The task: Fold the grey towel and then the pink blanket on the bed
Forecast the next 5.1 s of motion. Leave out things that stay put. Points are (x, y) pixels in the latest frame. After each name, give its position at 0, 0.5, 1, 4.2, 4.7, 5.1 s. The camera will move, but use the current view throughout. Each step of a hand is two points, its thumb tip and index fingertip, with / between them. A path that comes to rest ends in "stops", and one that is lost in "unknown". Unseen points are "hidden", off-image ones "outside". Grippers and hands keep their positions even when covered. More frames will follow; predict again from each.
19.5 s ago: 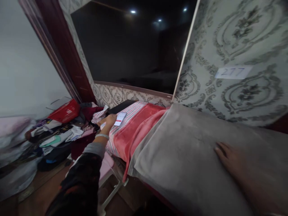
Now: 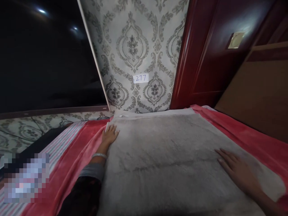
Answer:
grey towel: (169, 165) (160, 163) (161, 164) (160, 165) (157, 166) (159, 163)
left hand: (117, 131)/(116, 126) (116, 129)/(114, 131) (131, 150)/(130, 141) unknown
right hand: (218, 160)/(213, 150) (217, 156)/(213, 148) (216, 155)/(212, 146) (264, 163)/(257, 161) (271, 167)/(271, 170) (283, 185)/(279, 186)

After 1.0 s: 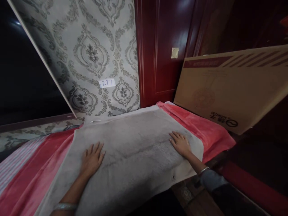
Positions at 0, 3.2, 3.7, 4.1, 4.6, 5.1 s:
right hand: (170, 139)/(169, 134) (196, 137)/(194, 137) (198, 139)/(200, 141) (203, 148)/(204, 150) (198, 138)/(200, 140) (190, 133)/(187, 130)

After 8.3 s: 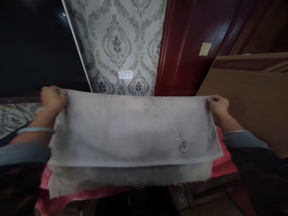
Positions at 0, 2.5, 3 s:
grey towel: (135, 137) (132, 143) (126, 146)
right hand: (206, 99)/(205, 97) (205, 148)/(210, 153) (207, 151)/(213, 158)

